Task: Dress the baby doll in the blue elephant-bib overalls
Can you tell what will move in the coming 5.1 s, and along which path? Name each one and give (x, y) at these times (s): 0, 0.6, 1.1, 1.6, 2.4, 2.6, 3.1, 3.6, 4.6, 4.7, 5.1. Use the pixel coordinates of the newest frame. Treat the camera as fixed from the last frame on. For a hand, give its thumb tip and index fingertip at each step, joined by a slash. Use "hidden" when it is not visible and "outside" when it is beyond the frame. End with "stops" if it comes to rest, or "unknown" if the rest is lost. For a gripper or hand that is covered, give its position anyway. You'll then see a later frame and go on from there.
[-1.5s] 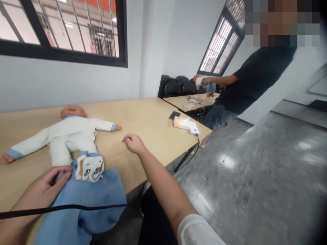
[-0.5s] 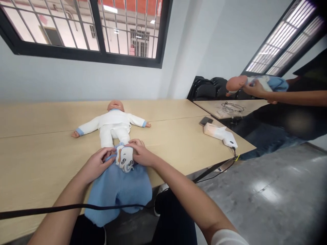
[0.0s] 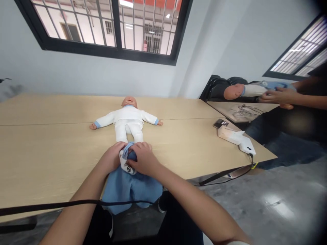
blue elephant-bib overalls: (131, 182) (144, 173) (140, 171) (141, 165) (141, 169) (141, 171) (143, 167) (142, 172) (144, 175) (143, 174) (141, 172)
left hand: (127, 153)/(130, 147) (131, 149)/(132, 146) (132, 133)/(131, 129) (116, 123)/(121, 129) (132, 150)/(130, 149) (130, 148)/(130, 146) (128, 149)/(130, 145) (123, 148)/(126, 147) (136, 177)/(144, 165) (134, 178)/(142, 163) (131, 186)/(140, 169)
right hand: (126, 161)/(129, 152) (152, 128)/(142, 123) (136, 134)/(135, 134) (155, 121)/(154, 117) (138, 209)/(132, 211) (138, 220)/(128, 224) (135, 207)/(131, 190) (138, 207)/(135, 198) (143, 190)/(145, 189) (140, 195)/(141, 192) (132, 190)/(126, 196)

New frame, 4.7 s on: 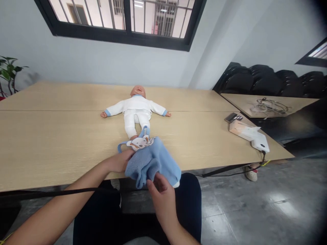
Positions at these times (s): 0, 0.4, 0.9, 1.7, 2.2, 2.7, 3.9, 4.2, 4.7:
blue elephant-bib overalls: (151, 161) (149, 159) (147, 160) (144, 160) (142, 160) (145, 158) (143, 153) stops
left hand: (143, 164)/(150, 151) (140, 170)/(148, 157) (140, 166)/(147, 153) (132, 155)/(138, 150) (131, 170)/(139, 162) (136, 168)/(144, 160) (122, 164)/(128, 160) (129, 162)/(133, 159) (125, 160)/(129, 156)
right hand: (148, 178)/(148, 177) (141, 174)/(135, 178) (141, 173)/(142, 167) (143, 178)/(138, 182) (141, 186)/(135, 186) (133, 170)/(132, 172) (130, 161)/(128, 156) (138, 156)/(138, 156) (130, 163)/(132, 159)

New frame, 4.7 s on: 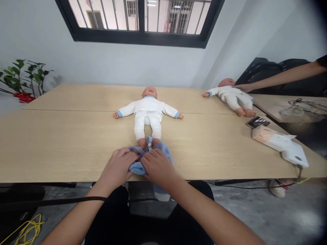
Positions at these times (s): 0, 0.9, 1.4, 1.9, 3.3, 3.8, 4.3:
blue elephant-bib overalls: (151, 157) (155, 166) (153, 165) (148, 164) (136, 167) (135, 165) (136, 164)
left hand: (135, 163)/(139, 159) (128, 165)/(135, 158) (122, 164)/(132, 148) (121, 154)/(122, 144) (113, 153)/(108, 145) (111, 153)/(104, 152) (121, 153)/(112, 145)
right hand: (140, 166)/(142, 163) (144, 140)/(136, 141) (137, 143)/(138, 145) (138, 146)/(132, 146) (129, 152)/(128, 151) (129, 149)/(129, 147) (127, 142)/(125, 142)

